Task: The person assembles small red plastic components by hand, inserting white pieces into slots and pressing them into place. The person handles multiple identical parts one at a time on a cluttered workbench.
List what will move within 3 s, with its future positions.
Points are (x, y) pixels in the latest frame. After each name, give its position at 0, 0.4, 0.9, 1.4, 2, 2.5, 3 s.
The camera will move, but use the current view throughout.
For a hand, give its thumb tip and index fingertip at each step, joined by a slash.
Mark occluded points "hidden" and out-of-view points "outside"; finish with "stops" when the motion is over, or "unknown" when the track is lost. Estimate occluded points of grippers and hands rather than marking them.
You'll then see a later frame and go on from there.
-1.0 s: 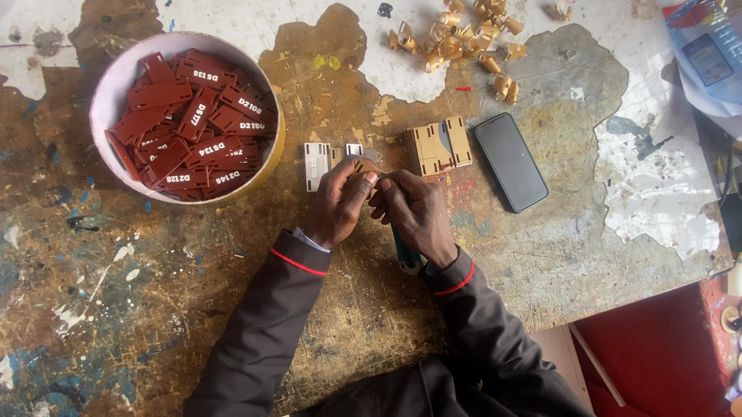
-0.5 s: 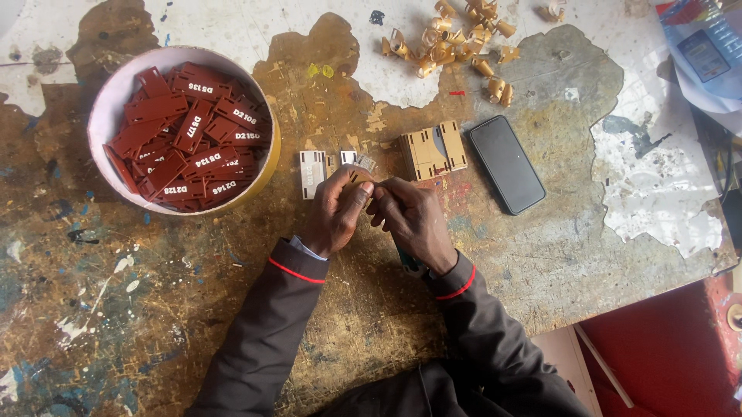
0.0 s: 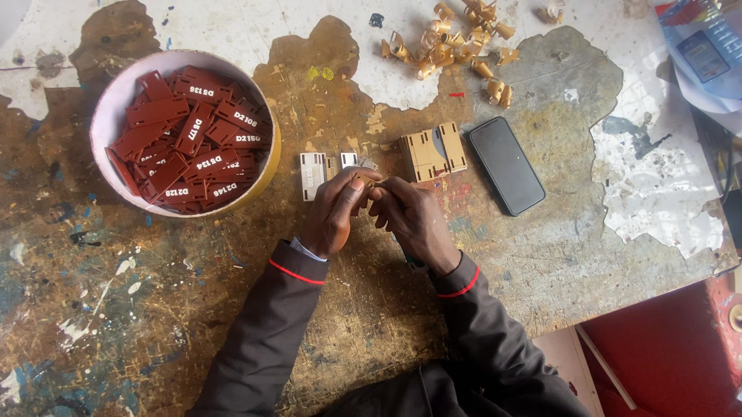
small red plastic plate with tan paper backing: (366, 185) (368, 188) (362, 191) (361, 197) (359, 193) (370, 203) (358, 195)
left hand: (356, 181)/(377, 179) (361, 184)/(387, 173) (357, 184)/(384, 176) (366, 196)/(377, 186) (359, 173)/(381, 185) (370, 183)/(389, 202) (356, 170)/(384, 189)
right hand: (375, 191)/(370, 205) (380, 187)/(381, 205) (365, 206)/(375, 221) (358, 214)/(373, 229) (361, 208)/(369, 204) (379, 201)/(377, 198) (374, 205)/(374, 202)

